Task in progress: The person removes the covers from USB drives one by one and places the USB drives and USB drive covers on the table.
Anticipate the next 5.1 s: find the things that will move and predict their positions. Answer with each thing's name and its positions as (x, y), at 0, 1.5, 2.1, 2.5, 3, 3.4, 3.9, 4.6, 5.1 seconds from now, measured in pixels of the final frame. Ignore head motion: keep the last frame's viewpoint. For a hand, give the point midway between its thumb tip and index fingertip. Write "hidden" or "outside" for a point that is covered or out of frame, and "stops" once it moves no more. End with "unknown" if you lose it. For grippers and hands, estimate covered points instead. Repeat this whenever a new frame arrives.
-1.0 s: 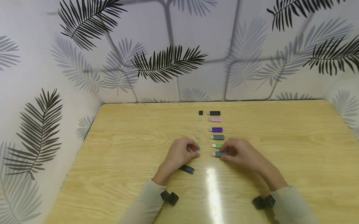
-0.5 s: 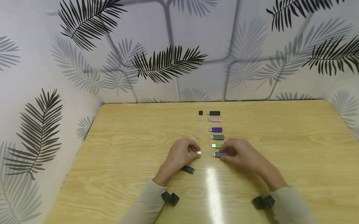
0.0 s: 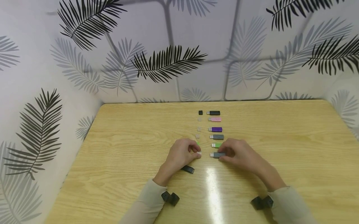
black USB drive: (188, 169) (188, 170) (188, 168) (190, 167) (193, 164) (196, 161) (201, 157) (208, 150) (213, 146)
black USB cap: hidden hidden (180, 166) (182, 166) (185, 164) (188, 161) (193, 158) (200, 150) (204, 146)
right hand: (217, 153) (218, 148) (211, 151) (207, 153) (201, 155) (201, 157) (204, 155) (211, 149) (213, 146)

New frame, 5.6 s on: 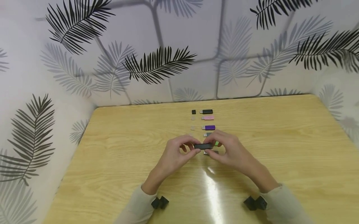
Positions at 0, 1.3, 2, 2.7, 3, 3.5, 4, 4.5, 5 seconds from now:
black USB drive: (204, 146) (203, 149) (203, 149) (203, 149) (203, 149) (203, 149) (203, 149) (203, 149) (227, 137)
black USB cap: (196, 146) (196, 149) (196, 150) (196, 150) (196, 150) (196, 149) (195, 149) (195, 150) (168, 134)
left hand: (200, 145) (198, 148) (198, 148) (198, 148) (198, 148) (197, 148) (198, 148) (197, 148) (174, 134)
right hand: (204, 145) (203, 148) (203, 149) (203, 149) (203, 149) (203, 149) (203, 149) (203, 149) (222, 138)

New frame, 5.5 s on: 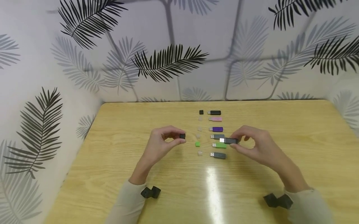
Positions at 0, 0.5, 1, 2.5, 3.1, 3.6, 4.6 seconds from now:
black USB drive: (229, 141) (227, 143) (224, 146) (224, 154) (224, 158) (225, 160) (221, 164)
black USB cap: (182, 136) (188, 140) (190, 145) (196, 152) (201, 158) (202, 160) (201, 162)
left hand: (186, 136) (190, 139) (193, 144) (196, 151) (200, 155) (201, 157) (201, 159)
right hand: (229, 141) (226, 143) (223, 145) (222, 152) (223, 156) (223, 158) (219, 161)

